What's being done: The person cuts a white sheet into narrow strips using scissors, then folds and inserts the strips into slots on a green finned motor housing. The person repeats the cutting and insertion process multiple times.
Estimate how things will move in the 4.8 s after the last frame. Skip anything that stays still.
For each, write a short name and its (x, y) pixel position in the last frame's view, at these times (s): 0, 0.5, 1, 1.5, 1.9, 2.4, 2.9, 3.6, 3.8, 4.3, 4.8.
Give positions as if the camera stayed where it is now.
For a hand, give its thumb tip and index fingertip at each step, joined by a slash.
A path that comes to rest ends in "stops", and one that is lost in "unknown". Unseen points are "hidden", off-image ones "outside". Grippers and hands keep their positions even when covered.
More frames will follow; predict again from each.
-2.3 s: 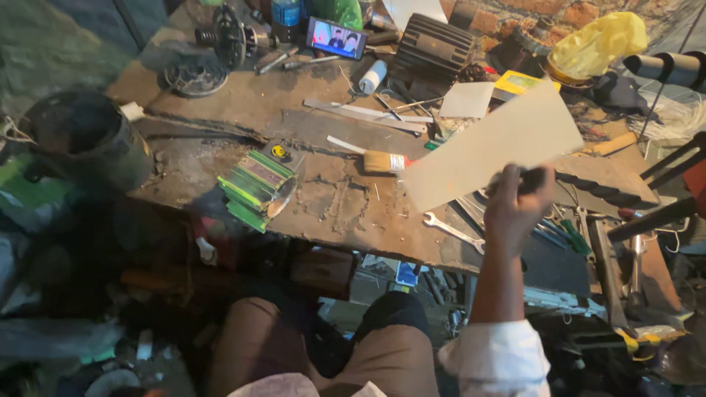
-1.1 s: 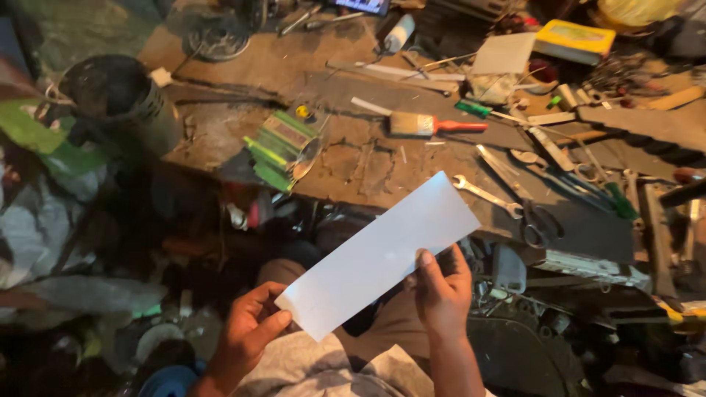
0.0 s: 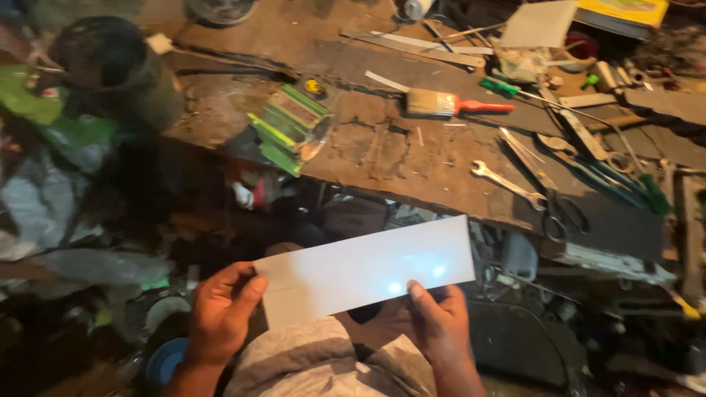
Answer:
white rectangular sheet: (364, 270) (369, 267) (418, 225) (462, 179) (478, 187) (479, 148) (485, 136) (511, 200) (502, 127) (466, 159) (486, 115)
large dark-handled scissors: (546, 190) (546, 190) (546, 190) (551, 184) (563, 183) (549, 242) (477, 272) (533, 263) (526, 270) (465, 271) (422, 257)
left hand: (261, 282)/(268, 274) (272, 274)/(280, 273) (332, 242)/(339, 239) (394, 196)/(397, 197) (414, 187)/(411, 189) (415, 153)/(412, 160) (410, 107)/(411, 108) (515, 128)/(519, 120) (442, 79)/(441, 75) (401, 160)/(399, 162) (410, 134)/(410, 140)
right hand: (415, 288)/(412, 273) (409, 289)/(407, 280) (498, 253)/(500, 233) (577, 233)/(581, 214) (596, 212)/(607, 198) (545, 294)/(546, 278) (479, 323)/(487, 313) (529, 300)/(536, 292) (518, 311)/(525, 305) (468, 314)/(470, 302) (446, 294)/(432, 287)

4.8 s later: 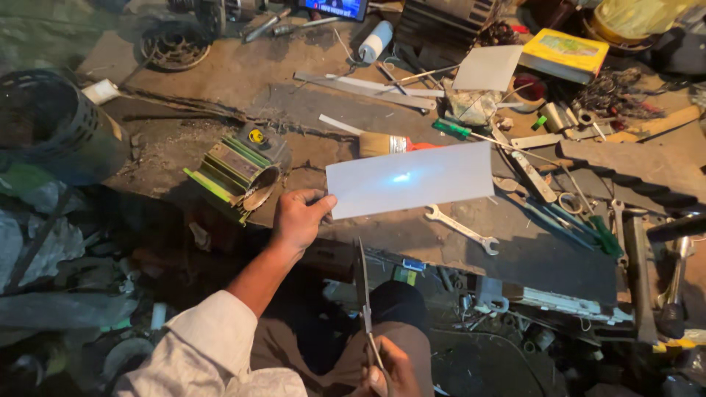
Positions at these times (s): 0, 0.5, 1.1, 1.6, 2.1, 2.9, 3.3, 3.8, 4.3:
white rectangular sheet: (410, 180) (433, 210) (429, 229) (429, 229) (396, 225) (395, 227) (393, 232) (400, 227) (401, 226)
large dark-handled scissors: (366, 314) (362, 298) (348, 298) (346, 298) (346, 296) (343, 300) (341, 302) (346, 301) (349, 294)
left hand: (334, 200)/(335, 205) (348, 219)/(352, 218) (345, 233)/(346, 230) (344, 234)/(346, 232) (342, 212)/(340, 212) (340, 217)/(342, 216) (338, 214)/(341, 217) (342, 212)/(343, 208) (345, 213)/(344, 211)
right hand: (370, 374)/(363, 359) (360, 348)/(355, 331) (344, 346)/(346, 329) (339, 346)/(345, 330) (339, 338)/(345, 331) (336, 341)/(344, 334) (333, 343)/(341, 336) (336, 342)/(345, 336) (339, 335)/(347, 331)

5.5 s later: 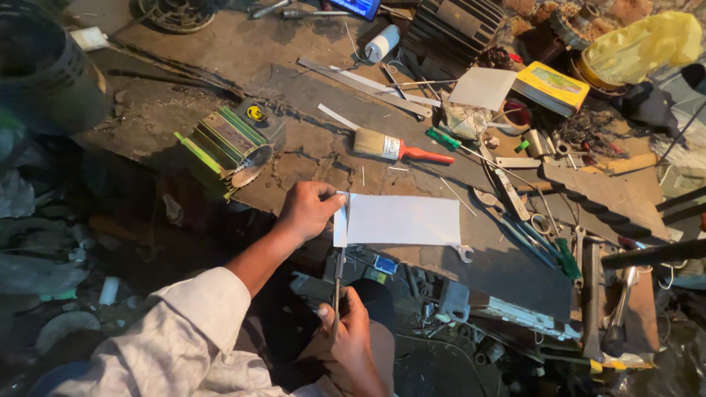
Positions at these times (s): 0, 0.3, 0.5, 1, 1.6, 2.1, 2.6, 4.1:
white rectangular sheet: (398, 219) (395, 218) (401, 221) (401, 221) (403, 223) (403, 222) (403, 222) (390, 188)
large dark-handled scissors: (339, 269) (337, 267) (336, 266) (371, 267) (381, 272) (376, 258) (388, 273) (370, 299)
narrow white strip: hidden (334, 219) (329, 217) (343, 299) (355, 303) (353, 289) (343, 131) (300, 139)
left hand: (342, 197)/(338, 200) (338, 196)/(335, 202) (333, 194)/(330, 200) (345, 276)/(344, 278) (357, 244)/(347, 255) (356, 280)/(356, 280) (330, 125)/(330, 125) (329, 197)/(329, 201)
right hand: (321, 303)/(327, 302) (318, 304)/(325, 300) (316, 303)/(324, 301) (342, 307)/(352, 304) (354, 309)/(363, 310) (352, 298)/(360, 295) (362, 309)/(373, 312) (361, 347)/(363, 339)

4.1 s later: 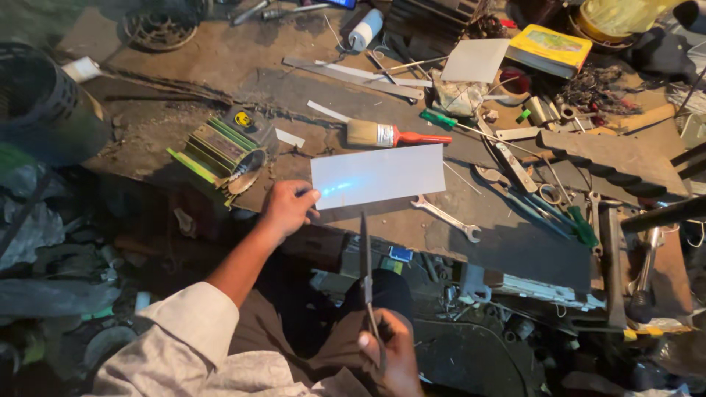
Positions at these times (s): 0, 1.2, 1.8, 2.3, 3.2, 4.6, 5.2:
white rectangular sheet: (378, 176) (405, 199) (407, 202) (393, 202) (388, 202) (391, 200) (394, 201)
large dark-handled scissors: (367, 289) (339, 268) (339, 271) (339, 272) (333, 271) (333, 261) (351, 258)
left hand: (318, 193)/(319, 197) (329, 212)/(329, 213) (329, 214)/(330, 218) (331, 197)/(328, 200) (323, 192)/(321, 192) (323, 198)/(322, 198) (315, 191)/(311, 191)
right hand: (361, 336)/(364, 329) (326, 307)/(331, 300) (324, 310)/(332, 304) (324, 312)/(331, 306) (315, 312)/(326, 310) (318, 297)/(326, 293) (333, 294)/(343, 298)

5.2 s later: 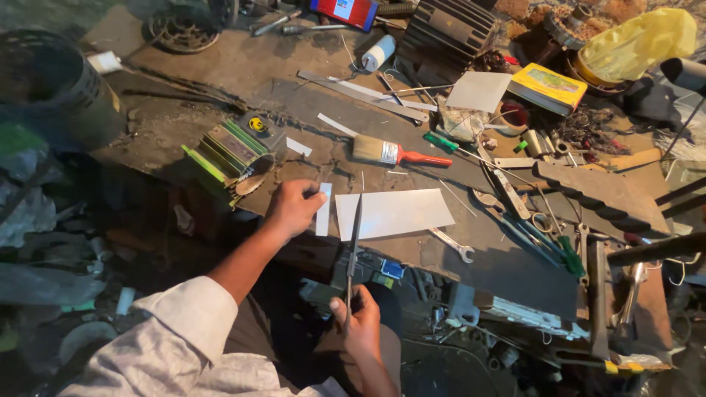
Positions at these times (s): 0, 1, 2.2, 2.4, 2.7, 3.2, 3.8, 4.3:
large dark-handled scissors: (352, 265) (342, 290) (332, 305) (334, 305) (333, 305) (330, 305) (333, 303) (338, 303)
narrow white strip: (323, 210) (296, 235) (287, 232) (287, 231) (286, 232) (285, 233) (286, 233) (300, 242)
left hand: (324, 197)/(319, 197) (290, 225)/(272, 188) (282, 218)/(257, 174) (281, 217)/(257, 175) (281, 217)/(261, 175) (280, 217)/(256, 175) (281, 217)/(257, 175) (294, 228)/(288, 195)
right hand: (333, 298)/(341, 303) (329, 325)/(332, 330) (327, 342)/(330, 347) (329, 343)/(330, 347) (328, 342)/(330, 346) (327, 343)/(329, 345) (329, 340)/(330, 345) (332, 346)/(332, 343)

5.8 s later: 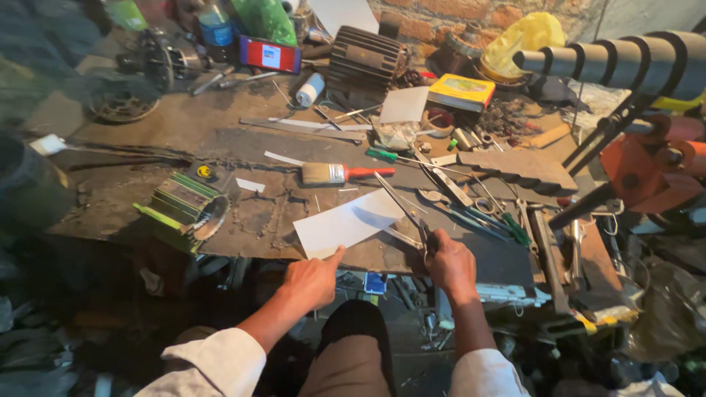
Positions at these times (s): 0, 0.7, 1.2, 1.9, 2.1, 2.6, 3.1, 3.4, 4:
white rectangular sheet: (347, 223) (353, 218) (356, 209) (360, 217) stops
large dark-handled scissors: (418, 223) (433, 235) (433, 222) (406, 212) (344, 265) (291, 289) (247, 317) (225, 347) (218, 342)
narrow white strip: hidden hidden hidden (311, 284) (279, 305) (231, 346) (170, 287) (170, 277) (189, 279)
silver open-end wrench: (402, 237) (412, 242) (412, 221) (361, 215) stops
left hand: (322, 284)/(339, 243) (323, 281)/(339, 240) (336, 276)/(348, 238) (307, 270)/(312, 248) (267, 298)/(272, 278) (220, 351)/(230, 334) (146, 294)/(158, 296) (148, 281)/(162, 284) (167, 281)/(179, 285)
right hand: (426, 250)/(434, 242) (420, 263)/(433, 257) (415, 245)/(426, 241) (379, 254)/(388, 254) (313, 318)/(323, 310) (263, 350)/(274, 335) (237, 386)/(247, 365) outside/(229, 389) outside/(219, 380)

